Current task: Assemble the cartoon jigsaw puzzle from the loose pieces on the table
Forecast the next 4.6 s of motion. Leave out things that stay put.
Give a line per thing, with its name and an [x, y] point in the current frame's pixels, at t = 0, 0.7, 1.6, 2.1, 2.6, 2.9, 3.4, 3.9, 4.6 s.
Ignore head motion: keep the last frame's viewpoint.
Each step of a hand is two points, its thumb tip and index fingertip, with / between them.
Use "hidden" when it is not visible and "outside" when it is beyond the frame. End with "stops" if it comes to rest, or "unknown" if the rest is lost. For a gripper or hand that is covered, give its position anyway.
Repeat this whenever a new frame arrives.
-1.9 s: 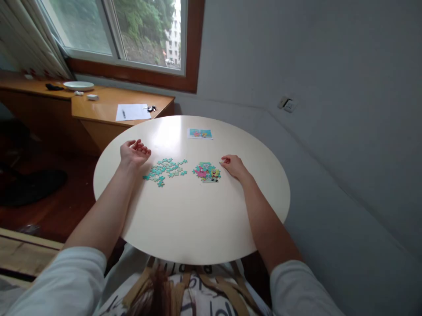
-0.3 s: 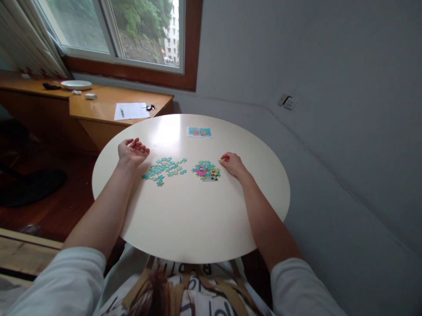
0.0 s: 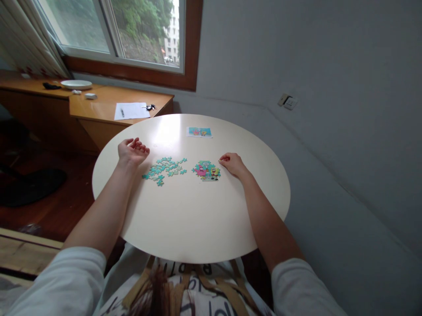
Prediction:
left hand: [134, 140]/[134, 138] [134, 140]/[135, 138] [142, 140]/[142, 138] [148, 138]/[152, 137] [149, 137]/[155, 137] [148, 136]/[154, 137] [149, 137]/[155, 137] [155, 141]/[162, 141] [153, 144]/[152, 142]
right hand: [220, 162]/[219, 161] [219, 163]/[220, 163] [230, 145]/[230, 149] [233, 143]/[222, 152] [233, 141]/[222, 149] [220, 139]/[209, 148] [216, 141]/[204, 150] [220, 143]/[208, 150] [215, 147]/[209, 151]

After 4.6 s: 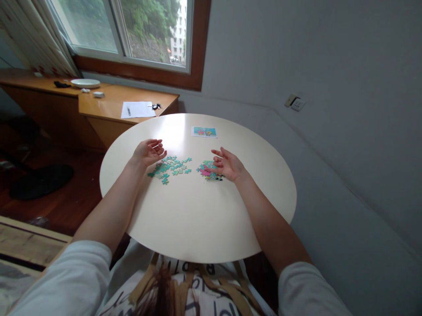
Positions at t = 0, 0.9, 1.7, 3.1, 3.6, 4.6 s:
left hand: [159, 143]/[158, 141] [166, 147]/[165, 146] [166, 156]/[165, 155] [169, 164]/[169, 162] [164, 157]/[167, 158] [155, 158]/[157, 157]
right hand: [220, 148]/[214, 152] [222, 150]/[224, 151] [190, 173]/[186, 172] [198, 167]/[193, 166] stops

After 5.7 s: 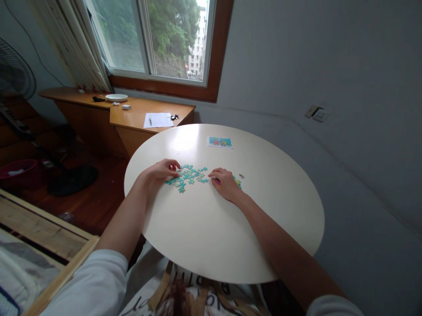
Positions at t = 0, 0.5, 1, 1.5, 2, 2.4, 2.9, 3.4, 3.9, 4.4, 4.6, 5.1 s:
left hand: [180, 176]/[179, 171] [181, 172]/[179, 171] [183, 175]/[180, 172] [183, 180]/[181, 162] [187, 196]/[188, 171] [194, 193]/[194, 172] [196, 178]/[197, 176] [197, 178]/[200, 180] stops
right hand: [213, 179]/[207, 178] [213, 180]/[207, 179] [212, 181]/[205, 183] [210, 182]/[203, 176] [212, 187]/[215, 174] [217, 183]/[221, 172] [214, 179]/[210, 170] [221, 183]/[214, 175] stops

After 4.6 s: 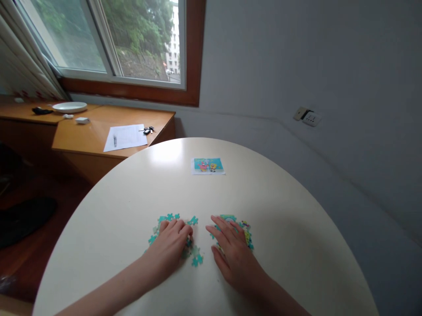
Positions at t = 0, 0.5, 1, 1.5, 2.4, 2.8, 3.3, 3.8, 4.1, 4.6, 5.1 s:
teal jigsaw piece: hidden hidden hidden hidden hidden hidden hidden [190, 249] [190, 246] [214, 238] [215, 239]
left hand: [178, 242]/[189, 242] [177, 238]/[186, 238] [180, 237]/[183, 238] [181, 238]/[185, 242] [181, 239]/[186, 245] [182, 240]/[188, 246] [188, 254]/[190, 241] [189, 254]/[188, 248] [191, 248]/[189, 245] [215, 243]/[212, 250] [215, 245]/[214, 251]
right hand: [217, 245]/[204, 230] [219, 243]/[206, 227] [218, 242]/[207, 227] [218, 241]/[208, 227] [217, 246]/[205, 230] [216, 249]/[204, 233] [217, 249]/[204, 233] [218, 247]/[206, 231] [224, 238]/[215, 220] stops

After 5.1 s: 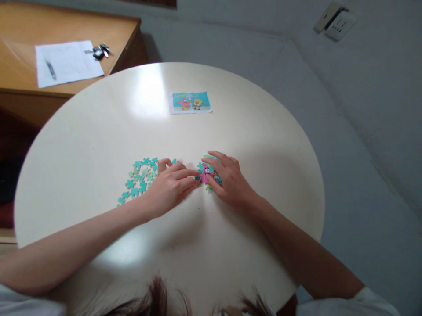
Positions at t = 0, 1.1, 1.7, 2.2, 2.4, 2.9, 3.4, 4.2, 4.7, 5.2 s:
left hand: [197, 184]/[197, 188] [197, 182]/[198, 185] [195, 182]/[198, 186] [196, 183]/[199, 185] [196, 182]/[203, 181] [200, 179]/[199, 160] [193, 177]/[195, 171] [179, 168]/[186, 161] [178, 174]/[191, 172] [190, 188]/[205, 182]
right hand: [208, 175]/[200, 162] [208, 175]/[198, 166] [209, 174]/[199, 164] [228, 160]/[217, 155] [233, 159]/[223, 157] [241, 154]/[229, 152] [237, 151]/[229, 144] [244, 150]/[233, 149] [248, 156]/[237, 156] [233, 158]/[221, 159]

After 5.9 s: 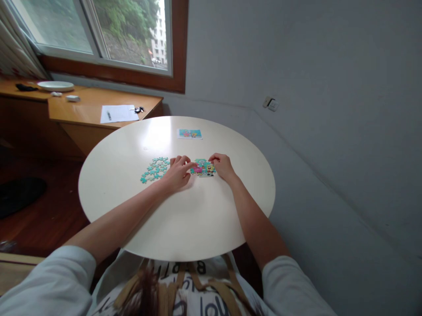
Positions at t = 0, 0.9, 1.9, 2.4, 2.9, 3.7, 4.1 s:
small multicolored jigsaw piece: hidden hidden [215, 163] [217, 162] [223, 152] [215, 152] [193, 162]
left hand: [186, 174]/[198, 168] [160, 150]/[168, 149] [156, 149]/[163, 148] [159, 152]/[165, 150] [161, 152]/[167, 151] [168, 156]/[174, 157] [190, 170]/[190, 165]

